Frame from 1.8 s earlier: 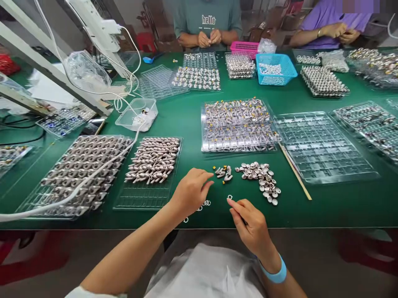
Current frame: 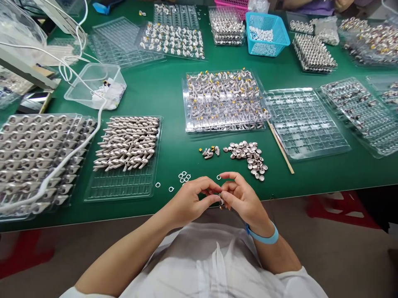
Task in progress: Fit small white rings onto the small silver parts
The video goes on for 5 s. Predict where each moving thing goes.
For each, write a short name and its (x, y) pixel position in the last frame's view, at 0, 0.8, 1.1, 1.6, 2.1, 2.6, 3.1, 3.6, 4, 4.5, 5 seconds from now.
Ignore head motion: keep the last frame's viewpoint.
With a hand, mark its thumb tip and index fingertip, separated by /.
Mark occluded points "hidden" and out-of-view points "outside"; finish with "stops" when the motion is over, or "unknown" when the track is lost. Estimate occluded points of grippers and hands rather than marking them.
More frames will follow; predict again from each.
silver earbud shell with yellow tab: (221, 199) (225, 193) (226, 194) (224, 193) (223, 194) (221, 194) (221, 197) (227, 203) (244, 203) (249, 203) (249, 197)
left hand: (218, 196)/(222, 196) (218, 192)/(220, 194) (219, 194)/(222, 194) (218, 195)/(222, 196) (218, 196)/(221, 197) (215, 193)/(217, 197) (216, 196)/(218, 202) (196, 179)/(199, 181) (238, 172)/(241, 171) (247, 167)/(246, 170) (231, 175)/(231, 178)
right hand: (222, 192)/(221, 179) (231, 193)/(225, 187) (225, 202)/(224, 192) (227, 197)/(225, 196) (228, 196)/(226, 198) (225, 193)/(224, 195) (223, 197)/(223, 199) (228, 202)/(228, 205) (245, 202)/(245, 206) (250, 203)/(249, 206) (251, 195)/(250, 198)

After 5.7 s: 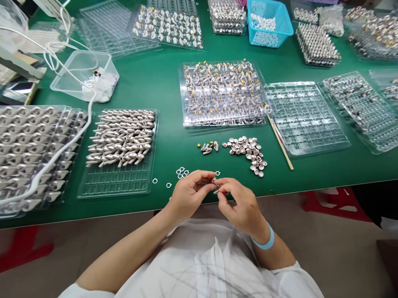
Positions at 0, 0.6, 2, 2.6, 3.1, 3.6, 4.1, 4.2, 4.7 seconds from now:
round silver cap: (214, 180) (215, 188) hidden hidden (216, 187) (214, 190) (216, 187) (217, 186) (214, 189)
left hand: (213, 185)/(216, 178) (214, 192)/(219, 186) (214, 194)/(224, 189) (216, 193)/(220, 187) (217, 191)/(217, 188) (213, 194)/(215, 193) (216, 190)/(217, 188) (216, 189)/(218, 186) (214, 190)/(217, 189)
right hand: (223, 195)/(220, 197) (223, 190)/(223, 194) (221, 192)/(223, 196) (219, 195)/(220, 192) (221, 193)/(220, 188) (220, 196)/(217, 192) (222, 193)/(220, 189) (224, 192)/(220, 188) (221, 195)/(218, 190)

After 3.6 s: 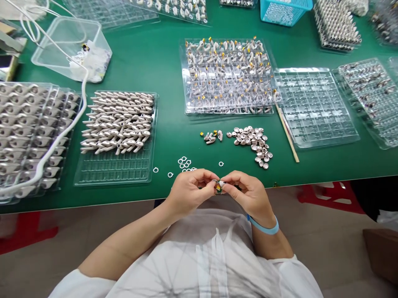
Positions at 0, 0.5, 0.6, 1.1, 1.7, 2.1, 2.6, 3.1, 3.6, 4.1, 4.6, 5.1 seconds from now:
round silver cap: (218, 181) (220, 178) (221, 177) (218, 180) (218, 181) (220, 181) (216, 193) (219, 193) hidden hidden hidden hidden
left hand: (217, 185)/(218, 184) (221, 181)/(221, 178) (221, 180)/(222, 177) (218, 181)/(221, 180) (216, 183)/(218, 182) (219, 181)/(224, 179) (221, 187)/(220, 184) (224, 188)/(221, 185) (223, 185)/(223, 181) (222, 181)/(225, 175) (220, 182)/(223, 177) (221, 184)/(224, 182)
right hand: (224, 187)/(221, 183) (226, 184)/(224, 180) (228, 183)/(225, 179) (225, 187)/(222, 181) (224, 191)/(221, 185) (230, 183)/(226, 179) (226, 187)/(227, 184) (225, 187)/(225, 183) (228, 183)/(226, 184) (229, 185)/(226, 184) (228, 185)/(224, 183) (228, 185)/(227, 189)

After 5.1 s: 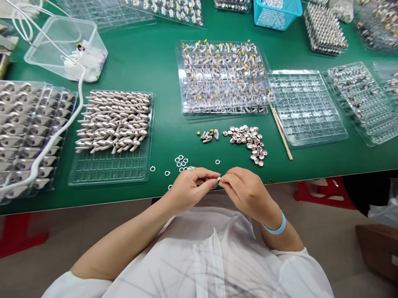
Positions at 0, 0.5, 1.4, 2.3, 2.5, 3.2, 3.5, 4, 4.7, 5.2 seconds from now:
left hand: (218, 181)/(221, 179) (221, 183)/(224, 181) (217, 183)/(222, 181) (213, 179)/(220, 179) (213, 180)/(220, 179) (218, 178)/(226, 177) (216, 180)/(224, 177) (222, 186)/(223, 180) (213, 169)/(212, 165) (209, 168)/(204, 160)
right hand: (225, 182)/(224, 186) (225, 184)/(223, 185) (224, 183)/(220, 183) (221, 179)/(221, 184) (220, 181)/(221, 184) (224, 178)/(225, 181) (225, 180)/(227, 183) (222, 181)/(223, 182) (258, 174)/(258, 174) (277, 165)/(272, 167)

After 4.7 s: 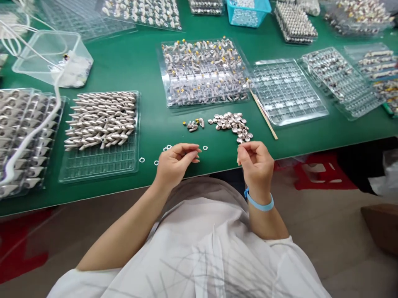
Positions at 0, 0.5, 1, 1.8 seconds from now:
left hand: (199, 151)/(198, 149) (196, 153)/(191, 146) (206, 159)/(192, 154) (171, 162)/(170, 155)
right hand: (241, 149)/(241, 149) (262, 143)/(258, 146) unknown

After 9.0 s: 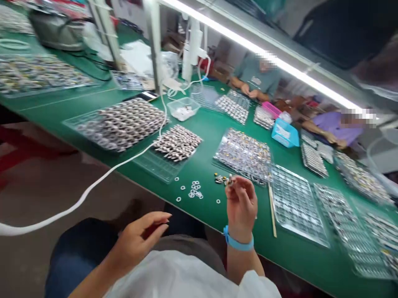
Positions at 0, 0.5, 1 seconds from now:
silver earbud shell with yellow tab: (231, 180) (231, 201) (235, 200)
round silver cap: (229, 182) (230, 202) (233, 199)
left hand: (165, 225)/(168, 216) (215, 198)/(214, 191) (230, 253)/(240, 241)
right hand: (238, 186)/(235, 184) (235, 200)/(236, 191) (263, 208)/(264, 199)

